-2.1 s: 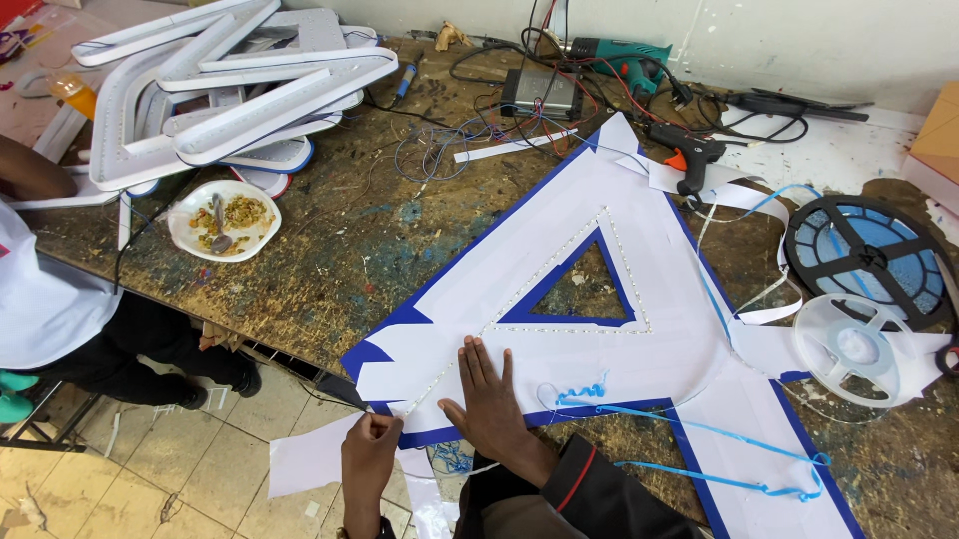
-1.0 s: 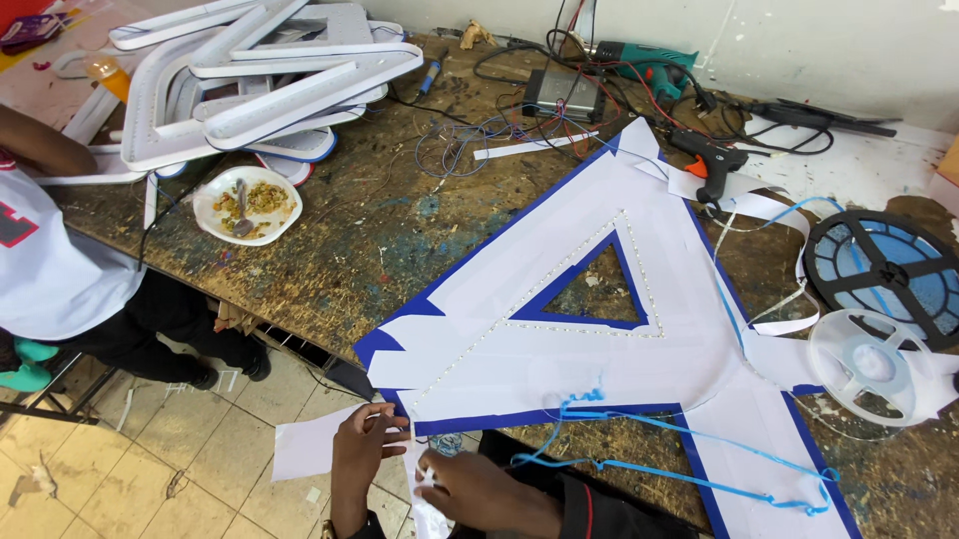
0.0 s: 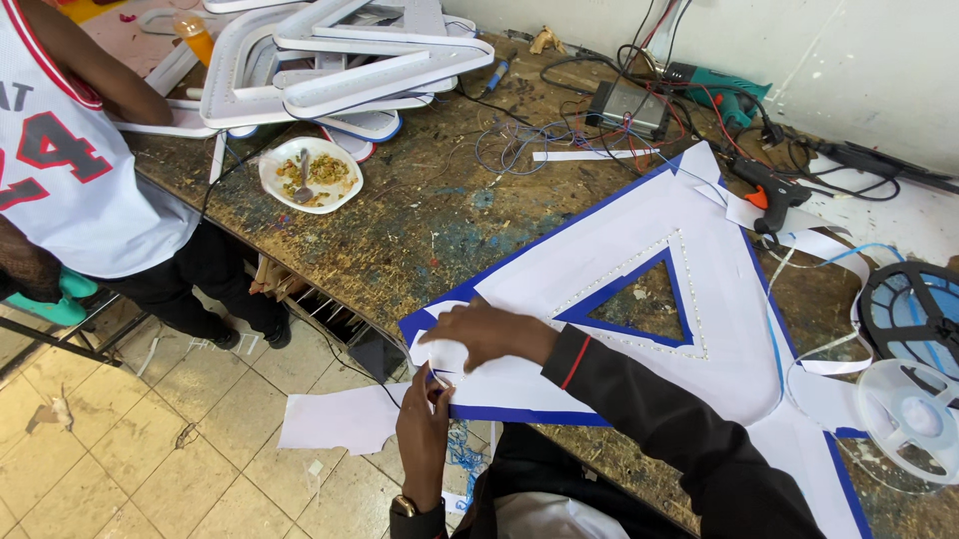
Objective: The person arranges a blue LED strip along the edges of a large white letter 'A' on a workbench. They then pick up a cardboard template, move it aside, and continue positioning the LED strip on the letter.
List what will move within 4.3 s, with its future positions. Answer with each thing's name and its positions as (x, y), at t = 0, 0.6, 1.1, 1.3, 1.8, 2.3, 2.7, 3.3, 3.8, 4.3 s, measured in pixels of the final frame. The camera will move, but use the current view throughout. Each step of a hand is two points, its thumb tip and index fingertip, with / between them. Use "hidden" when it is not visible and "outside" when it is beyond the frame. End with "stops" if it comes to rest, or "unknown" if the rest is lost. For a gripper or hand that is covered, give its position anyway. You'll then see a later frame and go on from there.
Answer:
left hand: (450, 397)/(428, 368) (451, 398)/(434, 384) (452, 397)/(444, 394) (452, 400)/(444, 401) (450, 406)/(449, 392) (459, 421)/(451, 389) (455, 424)/(449, 408) (443, 397)/(445, 390) (445, 398)/(445, 396) (451, 390)/(445, 400)
right hand: (465, 383)/(415, 350) (436, 360)/(433, 368) (443, 373)/(449, 370) (433, 374)/(441, 368) (425, 377)/(430, 352) (419, 379)/(421, 366) (425, 373)/(426, 361) (433, 366)/(441, 355) (435, 362)/(449, 356) (435, 360)/(449, 354)

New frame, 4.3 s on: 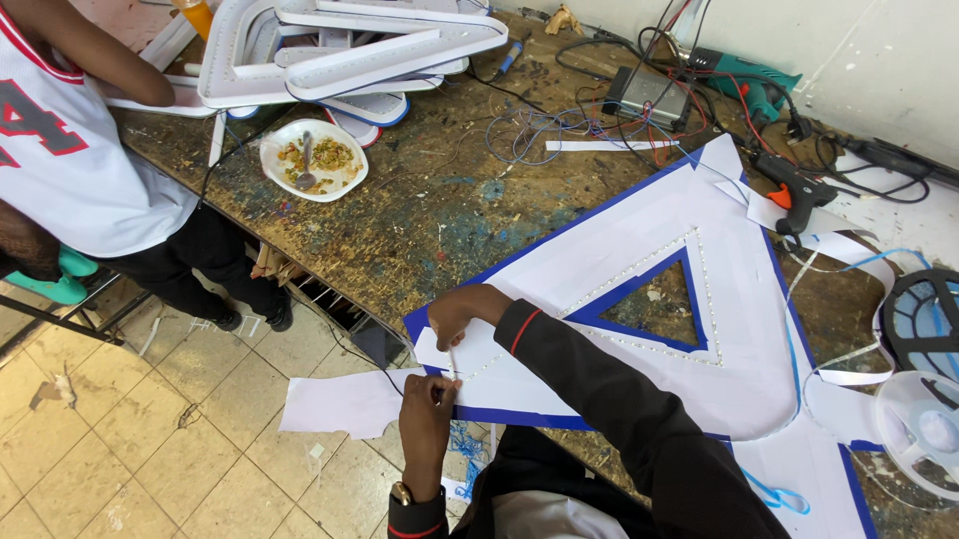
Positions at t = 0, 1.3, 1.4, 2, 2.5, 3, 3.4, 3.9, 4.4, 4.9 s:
white LED strip with blue backing: (453, 364) (436, 352) (435, 352) (416, 343) (421, 328) (434, 329) (432, 327) (448, 314) (456, 307) (463, 307)
left hand: (458, 389)/(452, 398) (460, 392)/(438, 358) (461, 393)/(440, 358) (458, 391)/(443, 356) (460, 376)/(429, 342) (439, 335)/(422, 338) (426, 335)/(420, 331) (425, 335)/(426, 324) (428, 331)/(424, 325) (429, 338)/(429, 336)
right hand: (443, 359)/(458, 354) (416, 361)/(428, 341) (416, 361)/(429, 340) (401, 352)/(415, 323) (413, 328)/(437, 322) (423, 335)/(442, 346) (414, 331)/(427, 348) (454, 315)/(462, 317) (465, 300)/(486, 303) (474, 296)/(496, 302)

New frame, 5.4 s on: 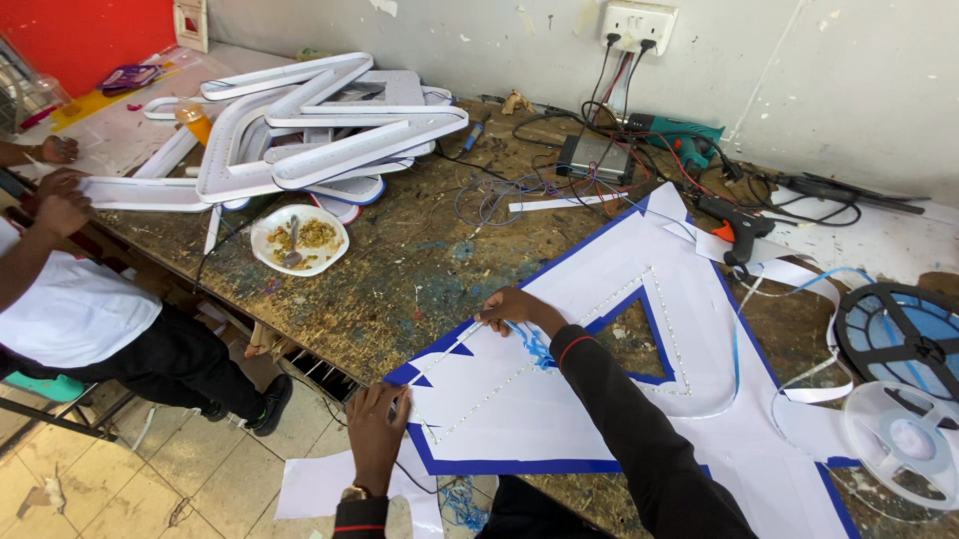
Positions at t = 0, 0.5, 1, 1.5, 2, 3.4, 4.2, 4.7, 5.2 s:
white LED strip with blue backing: (447, 352) (453, 345) (438, 334) (394, 336) (407, 330) (455, 341) (448, 332) (406, 361) (402, 370)
left hand: (412, 396)/(406, 392) (407, 398)/(406, 382) (406, 391)/(409, 379) (415, 383)/(410, 384) (406, 376)/(402, 372) (409, 374)/(410, 368) (413, 378)/(411, 355) (414, 382)/(386, 353) (405, 388)/(406, 383)
right hand: (462, 326)/(479, 335) (474, 314)/(495, 325) (443, 307)/(438, 316) (379, 311)/(388, 324) (432, 329)/(433, 326) (478, 346)/(495, 349) (488, 320)/(488, 310) (394, 377)/(390, 369) (379, 380)/(391, 374)

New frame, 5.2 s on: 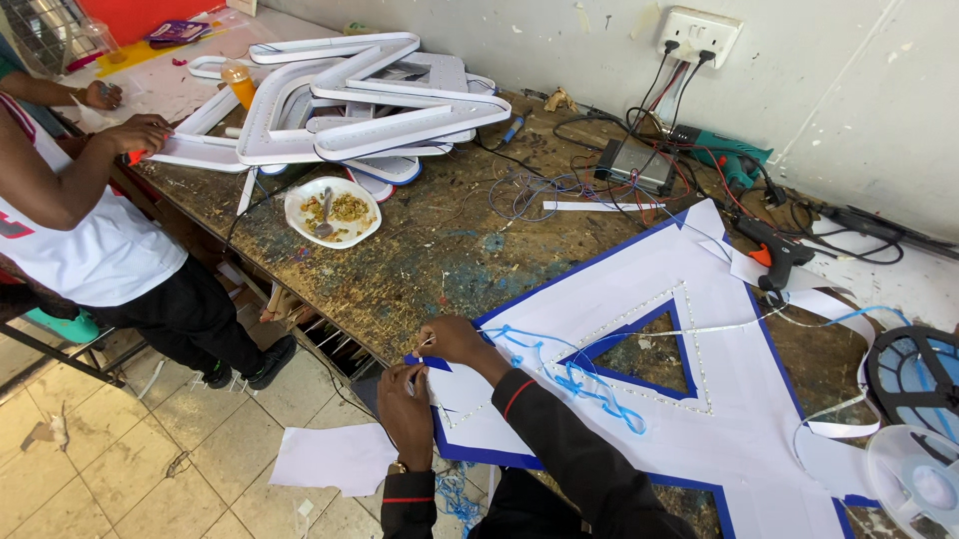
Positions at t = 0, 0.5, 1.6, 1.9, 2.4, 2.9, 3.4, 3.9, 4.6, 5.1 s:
white LED strip with blue backing: (421, 353) (418, 354) (419, 352) (425, 344) (427, 347) (445, 341) (445, 335) (446, 336) (448, 337) (444, 330)
left hand: (422, 371)/(423, 367) (445, 389)/(426, 363) (426, 366)/(417, 346) (425, 351)/(422, 352) (425, 356)/(423, 347) (429, 363)/(424, 350) (462, 376)/(417, 350) (468, 376)/(417, 351) (421, 354)/(421, 354) (430, 352)/(421, 355)
right hand: (398, 360)/(410, 356) (394, 360)/(405, 357) (405, 350)/(408, 352) (409, 345)/(405, 345) (418, 348)/(437, 349) (445, 339)/(476, 341) (447, 328)/(467, 339) (448, 331)/(469, 340) (450, 327)/(463, 337) (447, 317)/(446, 320)

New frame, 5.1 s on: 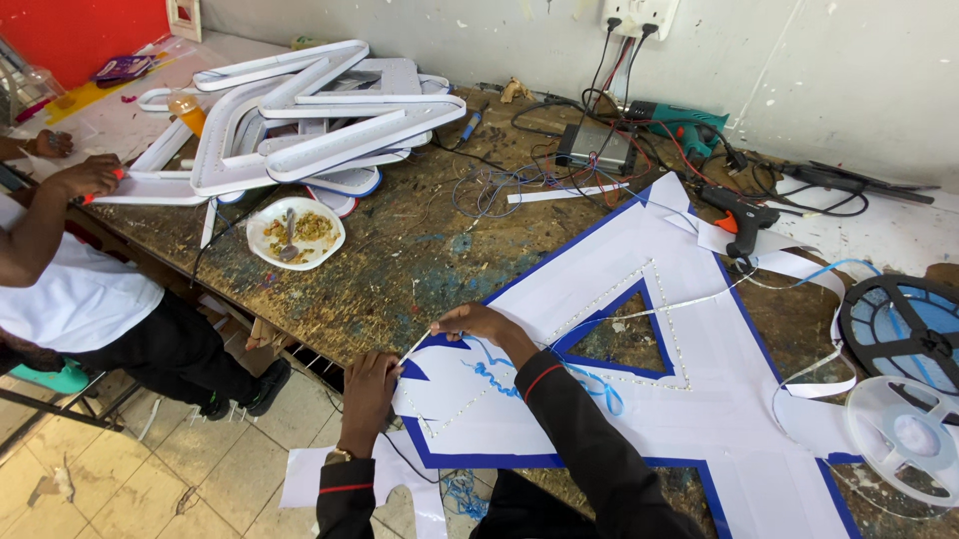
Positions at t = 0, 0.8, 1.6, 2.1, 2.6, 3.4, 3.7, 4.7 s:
white LED strip with blue backing: (420, 341) (419, 340) (421, 342) (423, 343) (424, 346) (443, 325) (450, 326) (452, 316)
left hand: (409, 365)/(402, 369) (401, 367)/(401, 372) (393, 373)/(395, 360) (396, 374)/(401, 364) (395, 367)/(400, 369) (390, 367)/(393, 365) (392, 370)/(400, 370) (396, 372)/(397, 369)
right hand: (418, 329)/(420, 332) (421, 334)/(423, 341) (424, 332)/(432, 343) (426, 332)/(432, 340) (425, 342)/(440, 351) (466, 306)/(472, 316) (482, 303)/(485, 306) (494, 286)/(493, 282)

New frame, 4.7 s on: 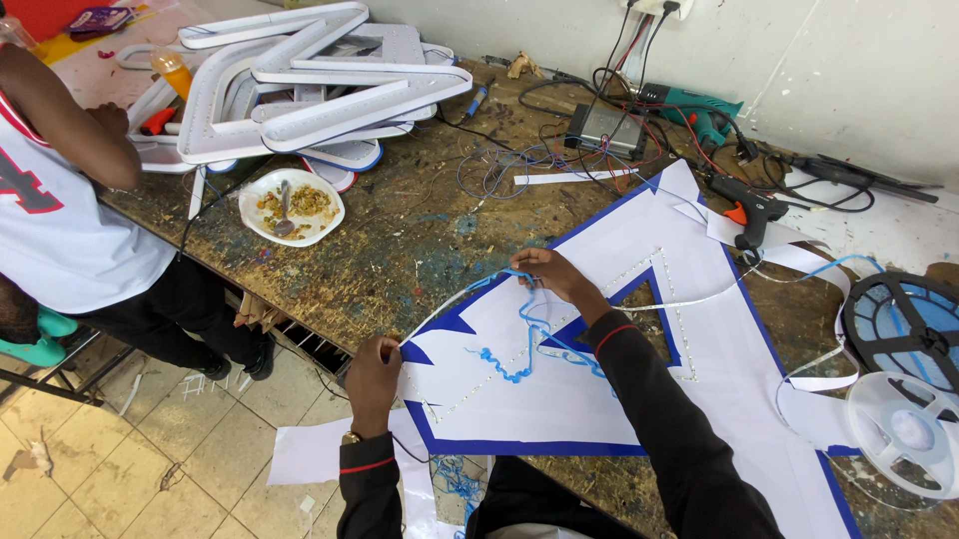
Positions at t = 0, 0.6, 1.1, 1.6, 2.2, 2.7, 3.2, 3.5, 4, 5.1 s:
white LED strip with blue backing: (457, 296) (421, 331) (397, 348) (396, 347) (398, 349) (435, 329) (482, 293) (515, 273) (540, 258) (505, 274)
right hand: (502, 268)/(500, 263) (421, 320)/(411, 317) (387, 354)/(395, 363) (381, 347)/(386, 355) (373, 347)/(389, 348) (454, 319)/(458, 323) (546, 244)/(544, 252) (602, 215)/(600, 226) (662, 190)/(657, 184) (563, 245)/(563, 218)

